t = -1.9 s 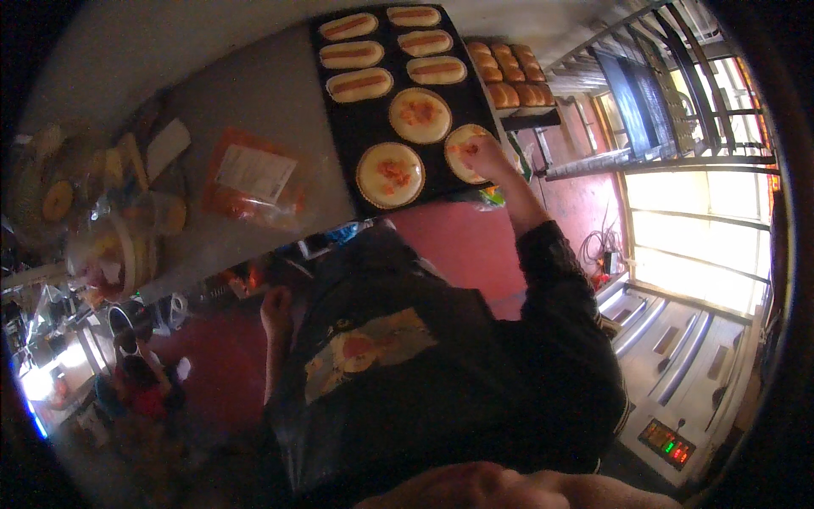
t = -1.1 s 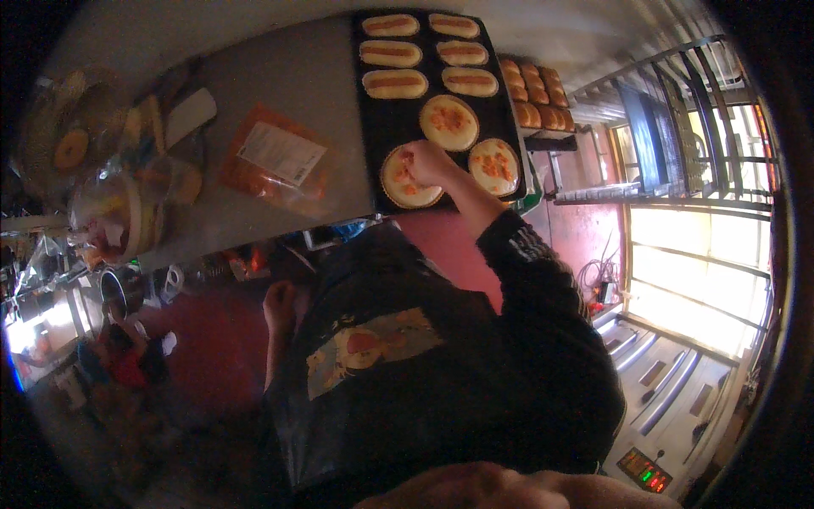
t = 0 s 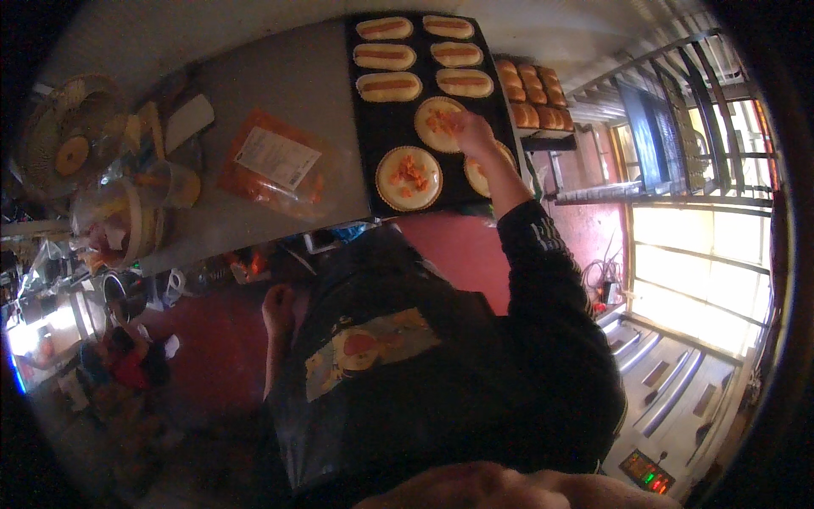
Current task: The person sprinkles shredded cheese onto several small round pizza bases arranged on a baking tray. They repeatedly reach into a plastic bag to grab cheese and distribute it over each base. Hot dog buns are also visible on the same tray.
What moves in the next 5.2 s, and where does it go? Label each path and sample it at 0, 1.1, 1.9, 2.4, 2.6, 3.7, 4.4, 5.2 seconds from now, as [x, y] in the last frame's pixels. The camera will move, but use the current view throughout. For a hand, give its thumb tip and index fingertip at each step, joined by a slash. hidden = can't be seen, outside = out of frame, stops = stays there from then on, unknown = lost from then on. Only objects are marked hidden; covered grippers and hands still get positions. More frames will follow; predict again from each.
handful of orange topping pieces: hidden hidden [371, 180] [515, 163] [515, 163] [496, 148] [498, 149] [511, 155]
left hand: [289, 292]/[289, 288] [281, 313]/[281, 310] [282, 291]/[282, 290] [289, 279]/[287, 276] [290, 278]/[288, 274] [291, 284]/[289, 279] stops
right hand: [455, 123]/[452, 122] [300, 186]/[302, 162] [363, 190]/[366, 179] [511, 163]/[512, 160] [512, 161]/[515, 159] [493, 149]/[496, 149] [493, 149]/[496, 147] [511, 157]/[510, 155]

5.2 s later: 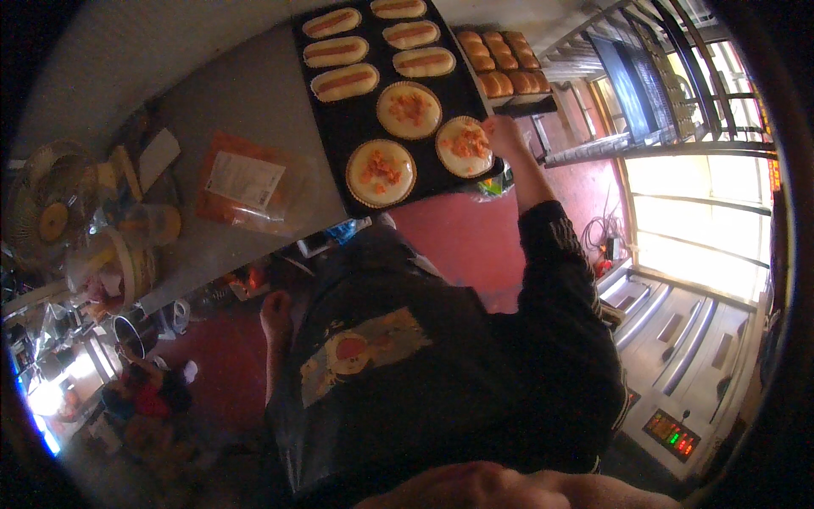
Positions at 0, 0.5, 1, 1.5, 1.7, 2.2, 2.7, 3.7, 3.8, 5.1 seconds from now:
handful of orange topping pieces: [486, 129] [468, 146] [471, 154] [465, 142] [462, 138] [457, 126] [464, 128] stops
right hand: [486, 131]/[485, 129] [466, 153]/[466, 152] [468, 158]/[471, 153] [457, 147]/[456, 138] [448, 141]/[446, 134] [458, 131]/[456, 126] [468, 131]/[464, 126] [458, 137]/[460, 131] stops

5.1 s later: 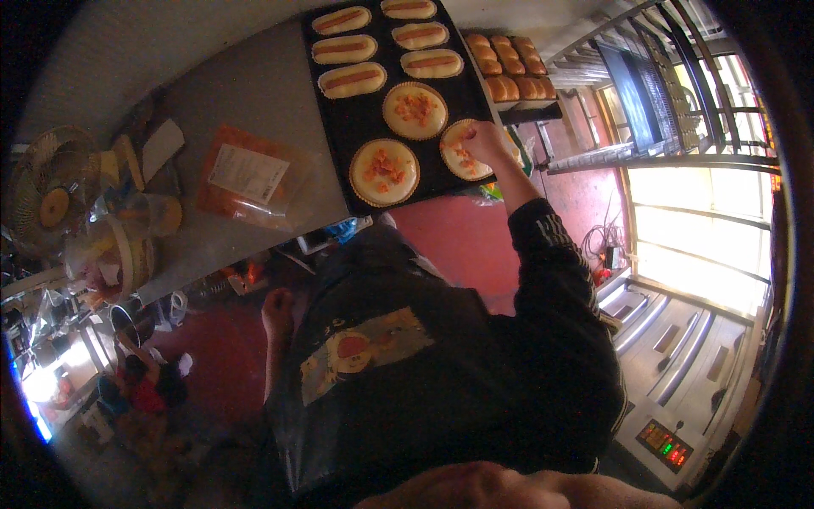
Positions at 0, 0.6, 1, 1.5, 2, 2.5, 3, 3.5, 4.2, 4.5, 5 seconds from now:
handful of orange topping pieces: [469, 134] [492, 149] [498, 160] [493, 156] [490, 141] [488, 132] [484, 135] [489, 140] [498, 140] [497, 141] [469, 147]
right hand: [465, 141]/[470, 137] [485, 150]/[488, 148] [492, 160]/[494, 153] [490, 163]/[492, 158] [484, 142]/[488, 136] [484, 130]/[487, 129] [483, 135]/[483, 135] [483, 144]/[488, 140] [492, 140]/[497, 141] [493, 138]/[494, 136] [459, 149]/[462, 147]

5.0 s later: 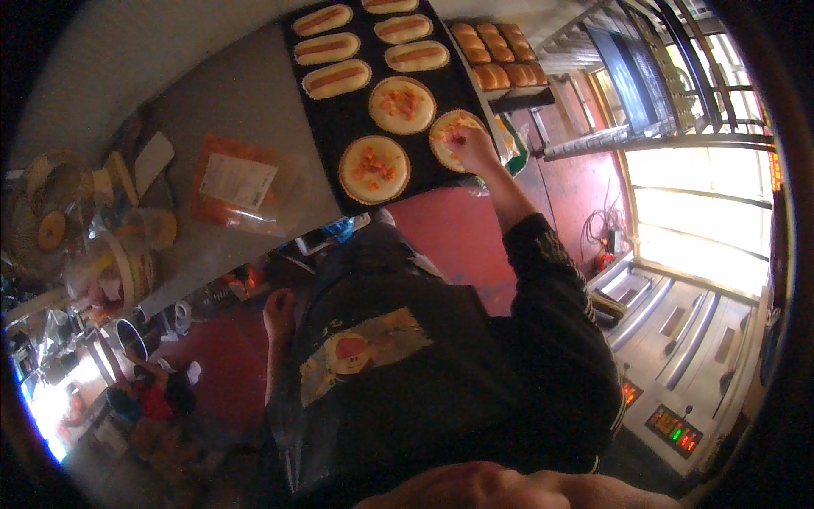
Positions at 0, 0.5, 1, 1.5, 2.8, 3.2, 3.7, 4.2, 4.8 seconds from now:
handful of orange topping pieces: [459, 139] [462, 138] [421, 104] [422, 101] [427, 100] [428, 100] [433, 101] [406, 97] [410, 85]
right hand: [449, 141]/[453, 139] [454, 138]/[453, 135] [421, 107]/[418, 98] [423, 107]/[422, 101] [421, 102]/[426, 99] [422, 103]/[427, 100] [430, 102]/[432, 98] [404, 96]/[415, 92] [409, 95]/[414, 85]

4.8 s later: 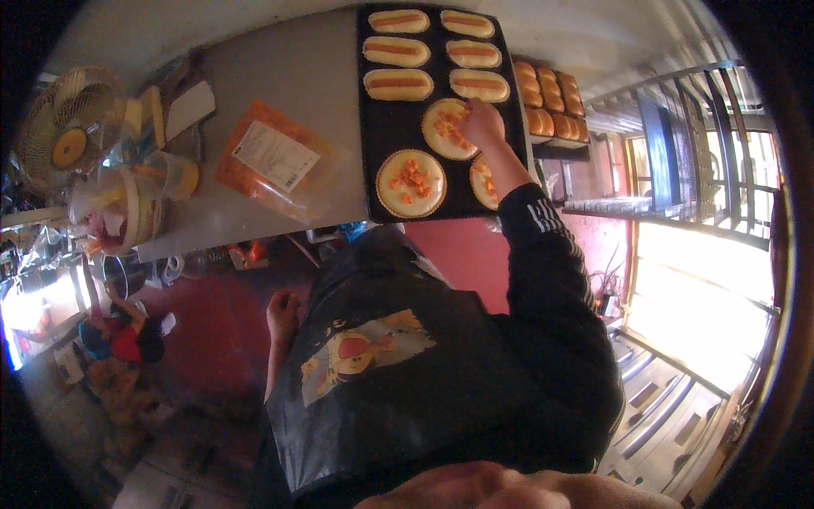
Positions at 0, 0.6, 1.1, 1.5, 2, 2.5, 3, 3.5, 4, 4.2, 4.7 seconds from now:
handful of orange topping pieces: [466, 111] [463, 111] [464, 109] [464, 107] [467, 106] [475, 113] [473, 109] [426, 166] [431, 168] [437, 166] [431, 159]
right hand: [462, 120]/[470, 112] [459, 111]/[463, 108] [459, 107]/[465, 108] [460, 106]/[464, 104] [465, 107]/[464, 103] [473, 114]/[476, 111] [471, 110]/[472, 107] [423, 174]/[426, 162] [422, 176]/[429, 167] [427, 173]/[437, 166] [432, 164]/[436, 162]

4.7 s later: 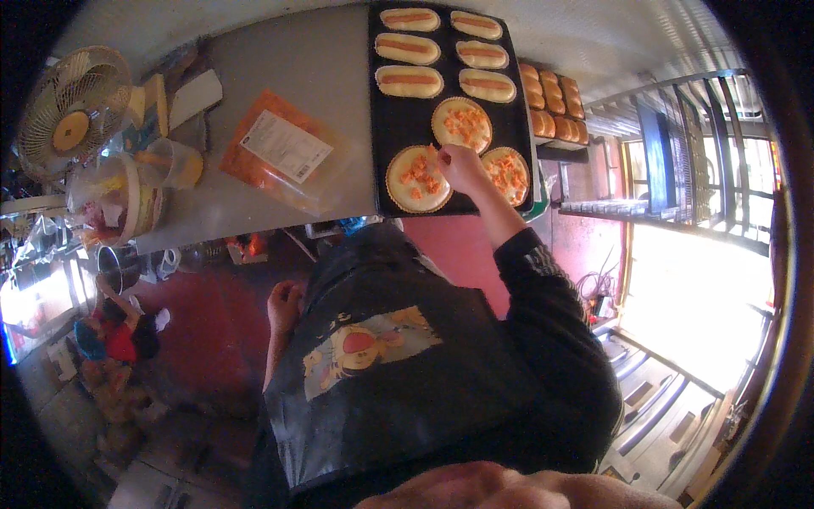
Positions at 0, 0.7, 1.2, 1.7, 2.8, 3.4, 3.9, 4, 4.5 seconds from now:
handful of orange topping pieces: [439, 155] [443, 149] [435, 146] [440, 154] [420, 155] [418, 151] [431, 155] [435, 154] [406, 168]
right hand: [441, 160]/[444, 159] [442, 151]/[443, 149] [439, 149]/[438, 145] [436, 161]/[439, 156] [426, 163]/[422, 157] [418, 156]/[419, 152] [437, 160]/[432, 151] [437, 158]/[434, 149] [412, 182]/[407, 173]

